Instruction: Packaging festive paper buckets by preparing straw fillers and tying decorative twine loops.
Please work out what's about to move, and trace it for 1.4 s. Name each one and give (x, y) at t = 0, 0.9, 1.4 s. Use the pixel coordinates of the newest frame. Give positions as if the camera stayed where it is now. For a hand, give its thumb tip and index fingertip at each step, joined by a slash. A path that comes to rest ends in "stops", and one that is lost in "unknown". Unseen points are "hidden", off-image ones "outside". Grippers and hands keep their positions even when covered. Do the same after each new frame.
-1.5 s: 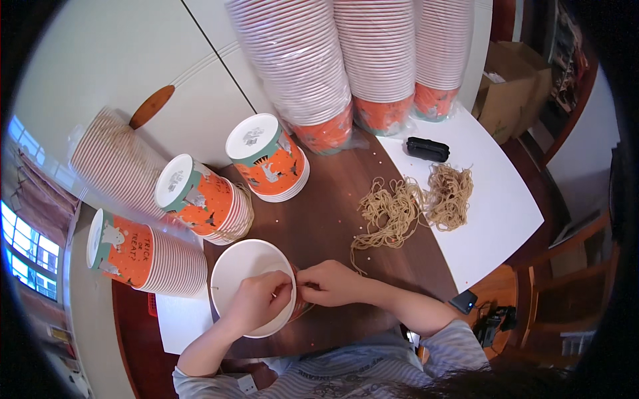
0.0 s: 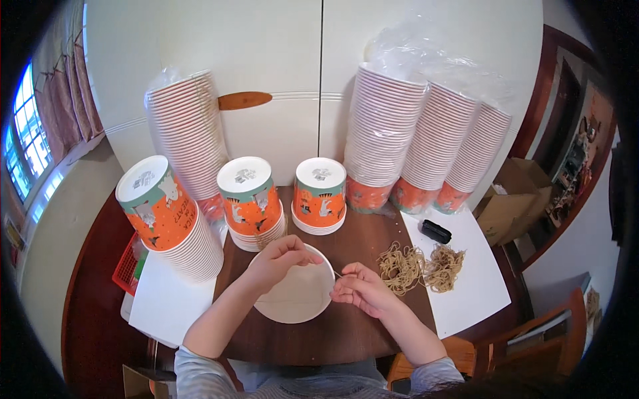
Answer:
short piece of tan twine: (336, 274) (328, 253) (329, 262)
left hand: (307, 256)/(309, 259) (331, 255)/(328, 260) (327, 255)/(326, 257)
right hand: (346, 282)/(343, 271) (327, 249)/(325, 248) (334, 258)/(335, 251)

